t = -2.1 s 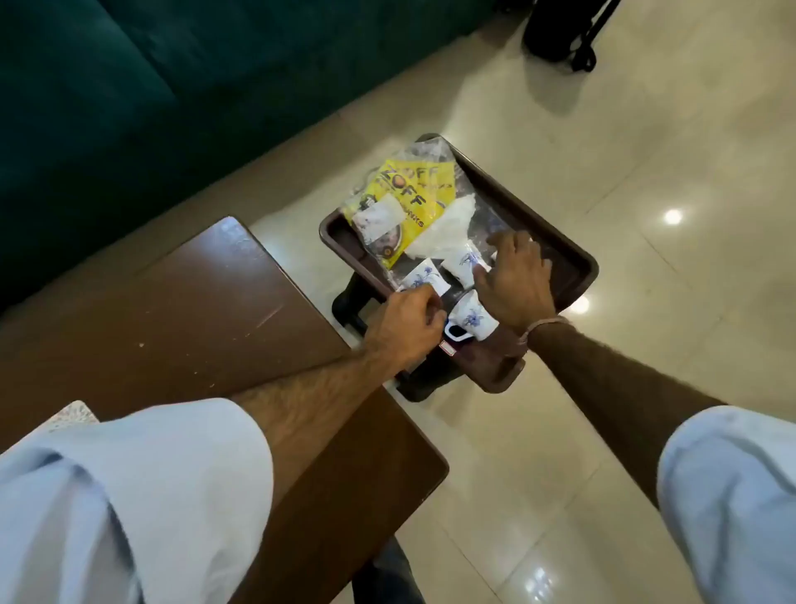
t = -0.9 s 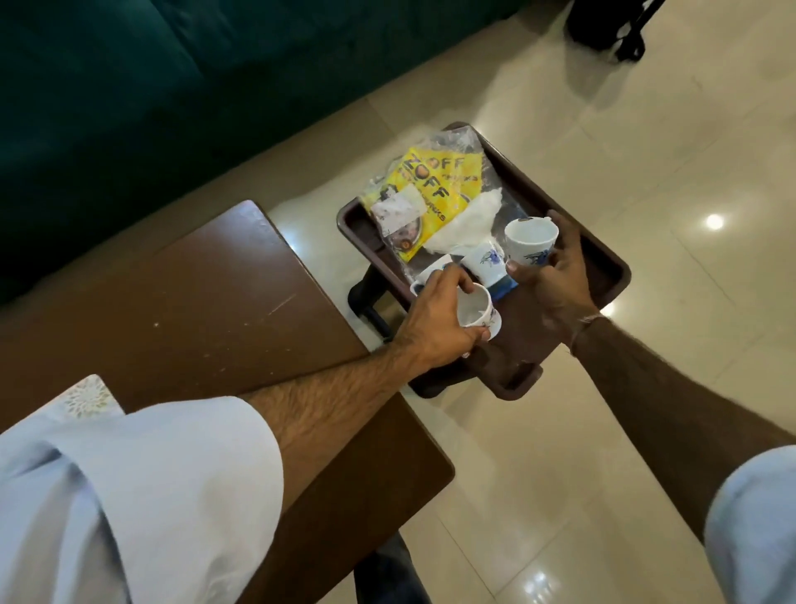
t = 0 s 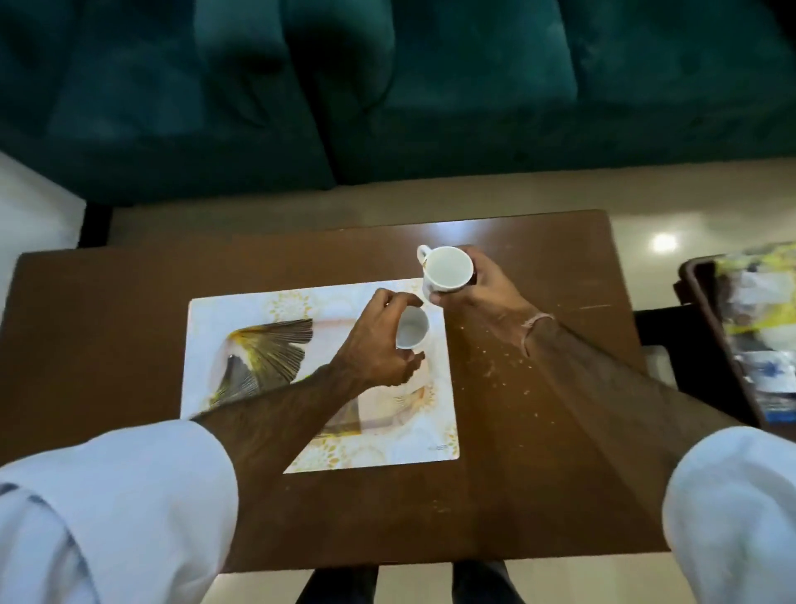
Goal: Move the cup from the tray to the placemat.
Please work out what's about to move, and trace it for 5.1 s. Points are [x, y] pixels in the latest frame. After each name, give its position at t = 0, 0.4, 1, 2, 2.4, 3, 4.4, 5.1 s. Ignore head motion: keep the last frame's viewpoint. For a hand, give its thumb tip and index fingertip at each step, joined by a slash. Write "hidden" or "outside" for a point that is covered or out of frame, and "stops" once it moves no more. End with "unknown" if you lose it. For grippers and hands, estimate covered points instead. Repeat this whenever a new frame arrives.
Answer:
white cup with blue pattern: [410, 326] [312, 369] [295, 393] hidden hidden hidden hidden [290, 392]
white cup with blue pattern: [446, 270] [302, 325] [260, 358] [279, 355] stops
white cup with blue pattern: [767, 371] [767, 371] [767, 371] [767, 371] [767, 371] [786, 370] [566, 302] [358, 337]
white cup with blue pattern: outside outside outside outside outside hidden [617, 309] [384, 362]
left hand: [419, 358]/[416, 307] [331, 391]/[311, 343] [296, 425]/[282, 373] [425, 288]/[407, 241] [616, 290]/[605, 240] outside/[778, 346] [562, 328]/[566, 281] [360, 359]/[368, 315]
right hand: [432, 302]/[443, 261] [329, 350]/[324, 305] [297, 369]/[287, 333] [457, 287]/[462, 235] [649, 292]/[662, 245] outside [585, 323]/[629, 294] [364, 379]/[396, 334]

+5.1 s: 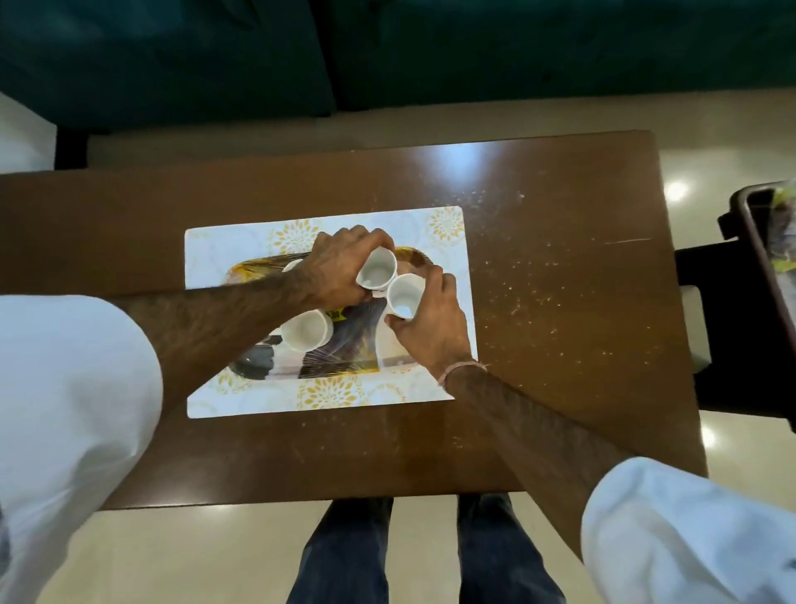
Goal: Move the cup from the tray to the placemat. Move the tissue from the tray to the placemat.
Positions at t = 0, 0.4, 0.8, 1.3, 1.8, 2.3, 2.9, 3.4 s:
white cup with blue pattern: [377, 269] [362, 279] [355, 279] [349, 283] stops
white cup with blue pattern: [405, 296] [373, 318] [360, 324] [348, 329] stops
left hand: [378, 294]/[386, 246] [346, 302]/[377, 268] [344, 273]/[346, 239] [334, 263]/[363, 263] [363, 267]/[366, 231] [496, 81]/outside unknown
right hand: [383, 315]/[418, 267] [356, 336]/[385, 291] [343, 348]/[375, 299] [337, 358]/[367, 303] [357, 331]/[397, 270] [534, 114]/[588, 43] unknown

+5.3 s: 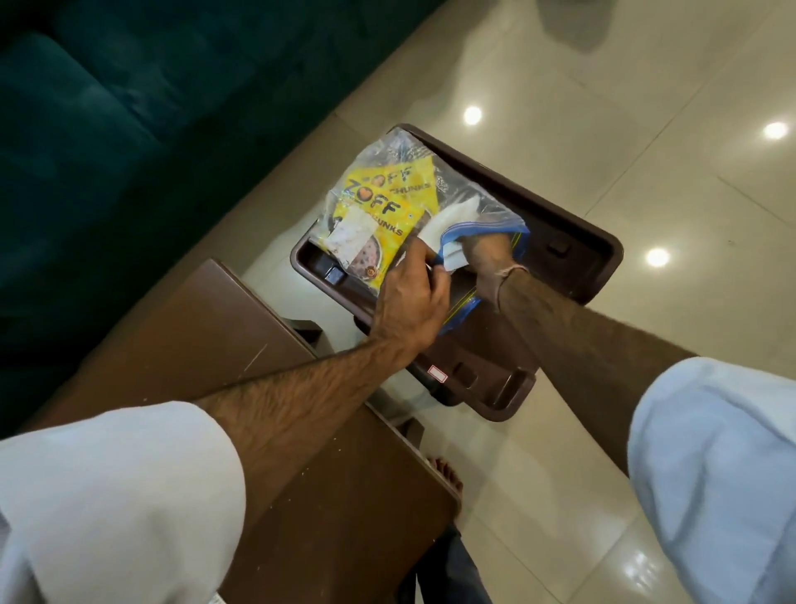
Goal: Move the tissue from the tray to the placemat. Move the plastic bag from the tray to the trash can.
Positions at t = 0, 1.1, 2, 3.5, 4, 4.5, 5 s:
white tissue: [449, 229] [262, 378] [109, 602] outside stops
clear plastic bag with blue zip: [417, 218] [403, 248] [403, 248] [403, 248] [403, 248] [403, 248] [416, 235]
left hand: [438, 263]/[432, 260] [254, 376]/[256, 360] outside outside outside [295, 233]/[264, 178] [473, 294]/[448, 256]
right hand: [454, 238]/[454, 232] [239, 360]/[243, 347] [66, 596]/[101, 552] outside outside [306, 191]/[332, 158] [483, 243]/[494, 233]

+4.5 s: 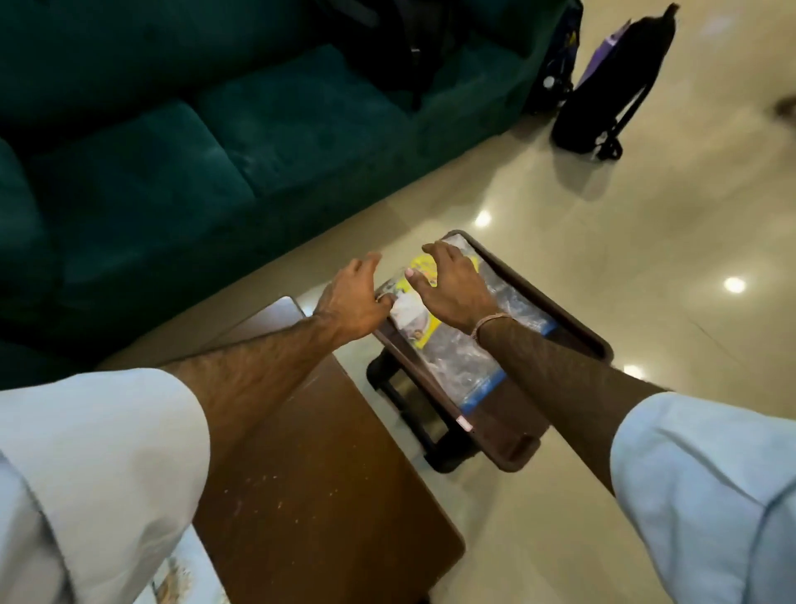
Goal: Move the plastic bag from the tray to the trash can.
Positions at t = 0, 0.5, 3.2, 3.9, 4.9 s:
clear plastic bag with blue zip: [454, 330] [462, 312] [440, 307] [337, 331] outside
yellow ZOFF snack packets: [423, 299] [423, 299] [460, 329] [484, 333] [484, 333]
left hand: [391, 295]/[375, 253] [501, 365]/[482, 333] [364, 271]/[367, 278] [271, 294]/[277, 277] outside
right hand: [411, 269]/[426, 251] [513, 328]/[521, 323] [485, 323]/[481, 316] [407, 267]/[424, 255] outside

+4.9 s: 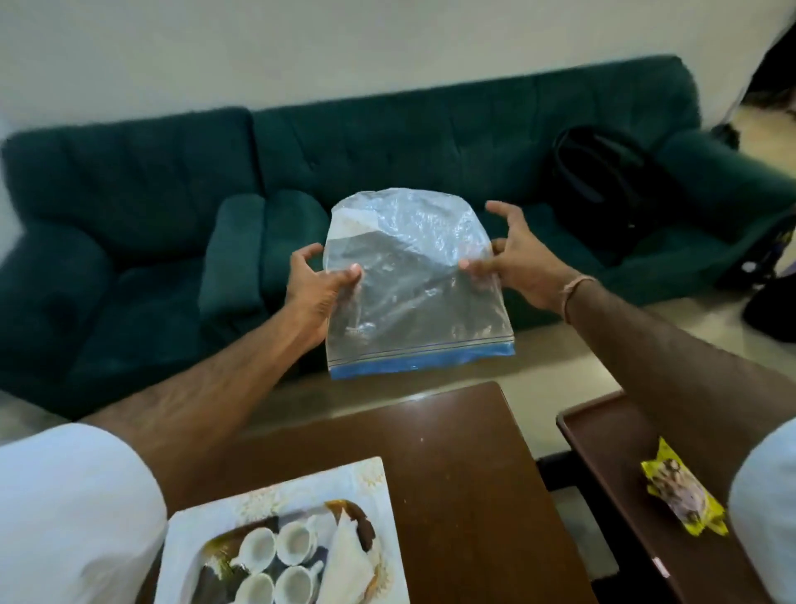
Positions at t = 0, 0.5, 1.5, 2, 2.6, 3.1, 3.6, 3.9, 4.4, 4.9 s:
clear plastic bag with blue zip: [415, 284] [180, 156] hidden hidden hidden hidden outside outside outside outside
left hand: [362, 273]/[326, 251] [25, 56]/[16, 40] unknown
right hand: [463, 272]/[484, 215] [270, 95]/[270, 66] unknown

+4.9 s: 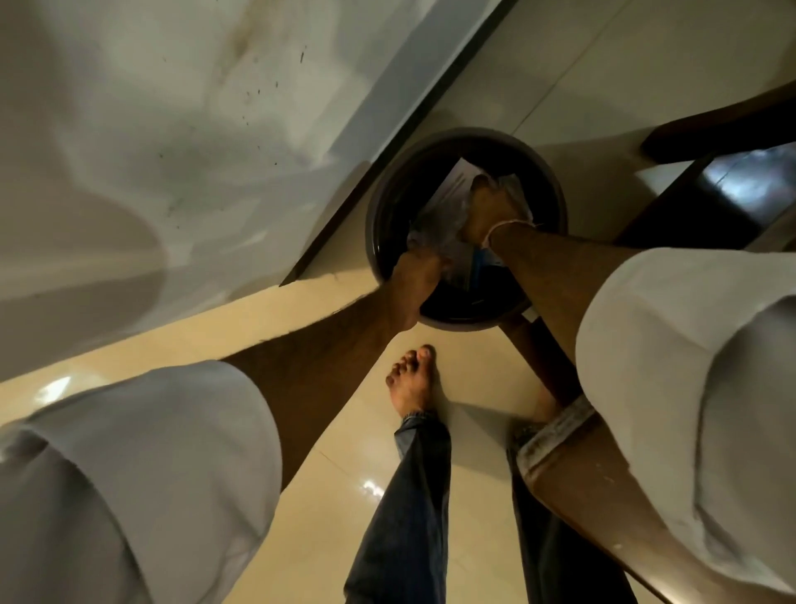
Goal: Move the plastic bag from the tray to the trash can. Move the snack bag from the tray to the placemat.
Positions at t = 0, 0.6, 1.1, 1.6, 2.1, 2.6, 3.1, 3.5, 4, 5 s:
clear plastic bag with blue zip: [450, 239] [492, 231] [492, 231] hidden hidden hidden hidden hidden hidden hidden
left hand: [430, 357]/[422, 342] [489, 180]/[487, 162] unknown
right hand: [455, 227]/[480, 186] [481, 138]/[530, 80] unknown

